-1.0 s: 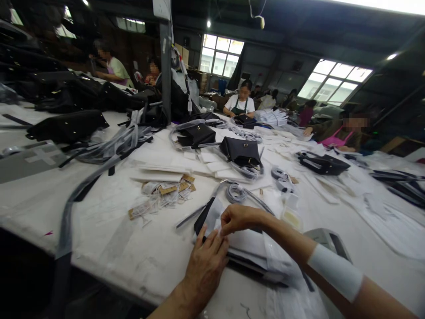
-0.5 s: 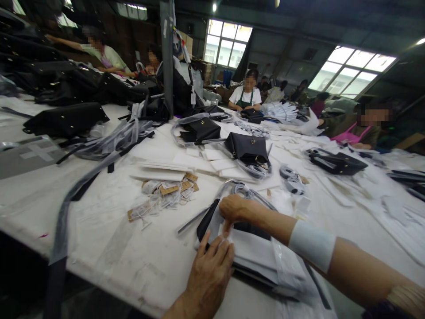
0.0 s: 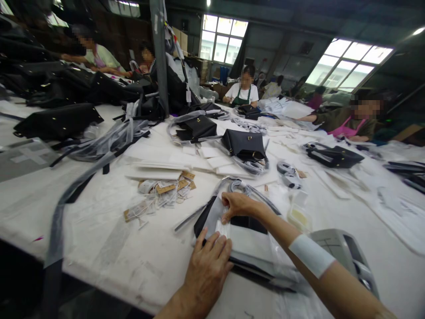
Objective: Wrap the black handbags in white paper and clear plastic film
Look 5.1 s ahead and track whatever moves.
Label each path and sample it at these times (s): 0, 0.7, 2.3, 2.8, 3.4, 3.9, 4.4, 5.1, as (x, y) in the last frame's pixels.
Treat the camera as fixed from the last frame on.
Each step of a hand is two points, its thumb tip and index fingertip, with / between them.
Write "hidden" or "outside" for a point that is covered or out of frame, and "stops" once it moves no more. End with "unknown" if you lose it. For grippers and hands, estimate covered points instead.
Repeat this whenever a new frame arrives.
black handbag wrapped in white paper and film: (244, 241) (239, 238) (236, 237) (235, 236) stops
brown cardboard hang tag: hidden hidden hidden hidden (180, 143) (196, 161) (172, 174) (180, 221)
left hand: (234, 259)/(234, 243) (226, 256)/(233, 247) (230, 243)/(232, 215) (197, 179)/(196, 175) (181, 139)/(182, 145) (196, 153)/(195, 158) (170, 167)/(172, 167) (197, 211)/(203, 191)
right hand: (223, 223)/(225, 207) (271, 266)/(271, 230) (257, 276)/(266, 239) unknown

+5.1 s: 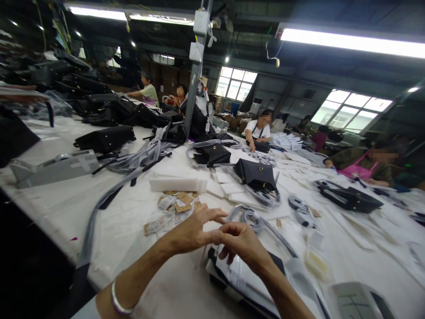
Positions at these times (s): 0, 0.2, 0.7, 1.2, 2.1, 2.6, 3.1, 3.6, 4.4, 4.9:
brown cardboard hang tag: (204, 239) (205, 255) (205, 253) (248, 251) (246, 225) (238, 218) (231, 213) (228, 215) (212, 210) hidden
left hand: (220, 231)/(225, 214) (224, 238)/(227, 238) (225, 227)/(219, 233) (232, 218)/(230, 225) (228, 218)/(229, 219) (227, 211)/(224, 214) (228, 203)/(226, 208) (225, 215)/(230, 207) (207, 207)/(206, 211) (226, 244)/(226, 245)
right hand: (215, 236)/(217, 241) (227, 235)/(227, 238) (233, 247)/(234, 251) (256, 212)/(255, 223) (232, 219)/(233, 223) (234, 216)/(236, 217) (232, 207)/(229, 210) (229, 207)/(231, 212) (231, 216)/(229, 213) (251, 223)/(249, 222)

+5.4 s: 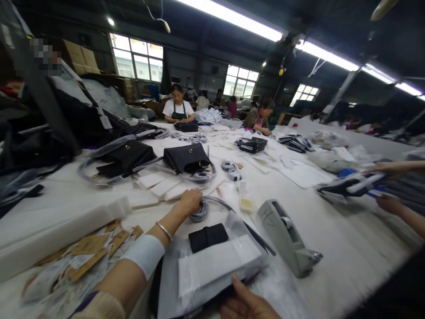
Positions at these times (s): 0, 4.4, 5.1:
black handbag wrapped in white paper and film: (211, 264) (330, 237) (330, 237)
black handbag with gold clasp: (187, 158) (188, 250) (193, 254)
left hand: (204, 202)/(202, 196) outside outside/(188, 267)
right hand: (236, 272)/(225, 289) (210, 214)/(211, 203) (229, 281)/(203, 257)

